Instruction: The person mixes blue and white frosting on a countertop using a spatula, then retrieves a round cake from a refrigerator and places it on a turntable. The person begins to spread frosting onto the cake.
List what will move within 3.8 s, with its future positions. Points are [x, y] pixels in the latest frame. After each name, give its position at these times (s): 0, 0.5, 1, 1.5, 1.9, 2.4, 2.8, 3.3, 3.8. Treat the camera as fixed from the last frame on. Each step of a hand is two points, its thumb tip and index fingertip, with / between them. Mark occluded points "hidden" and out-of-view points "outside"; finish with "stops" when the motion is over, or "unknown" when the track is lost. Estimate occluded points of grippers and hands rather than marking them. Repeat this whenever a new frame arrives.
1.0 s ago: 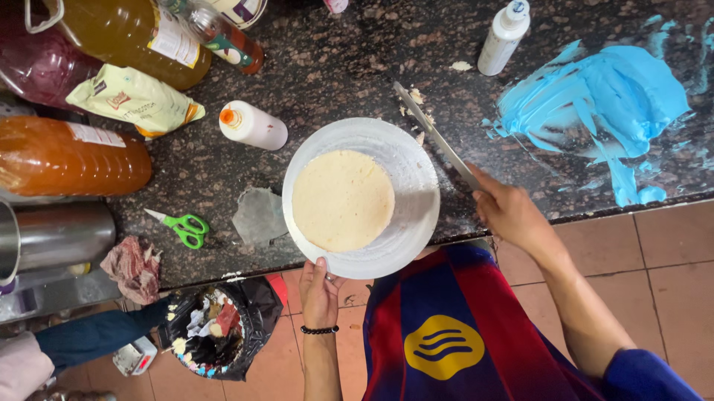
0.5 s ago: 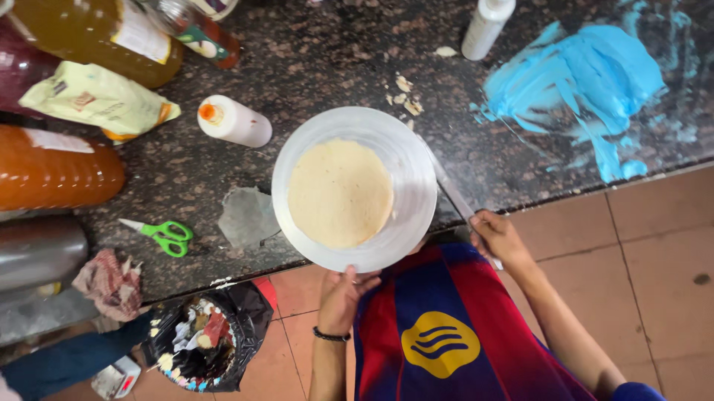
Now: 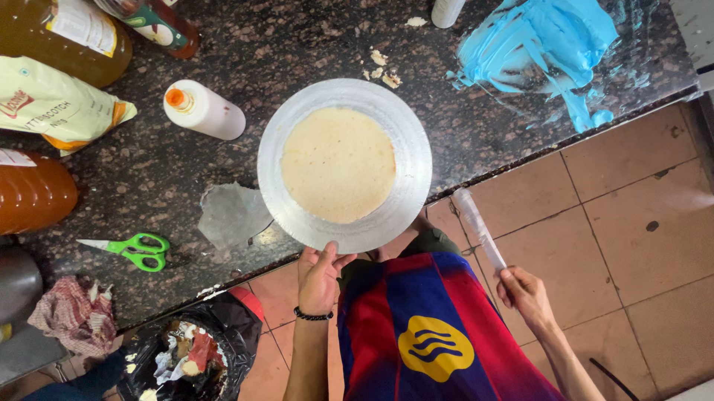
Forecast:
metal palette knife: [483, 236] [431, 156] [433, 188] [436, 197] [471, 208] [489, 219] [450, 122] [424, 108] [421, 111]
round sponge cake: [338, 165] [343, 146] [340, 153] [340, 154] [340, 156] [343, 156] [342, 156] [341, 163] [327, 173]
left hand: [331, 244]/[332, 230] [261, 165]/[269, 158] [359, 253]/[352, 234] [341, 239]/[343, 232] [340, 241]/[342, 231] [323, 240]/[322, 229] [327, 240]/[325, 227] [333, 246]/[325, 230] [318, 250]/[302, 236]
right hand: [504, 271]/[495, 280] [462, 205]/[459, 189] [466, 231]/[458, 202] [475, 240]/[465, 211] [502, 246]/[494, 222] [508, 256]/[505, 238] [468, 176]/[472, 146] [453, 166]/[451, 140] [451, 155]/[454, 140]

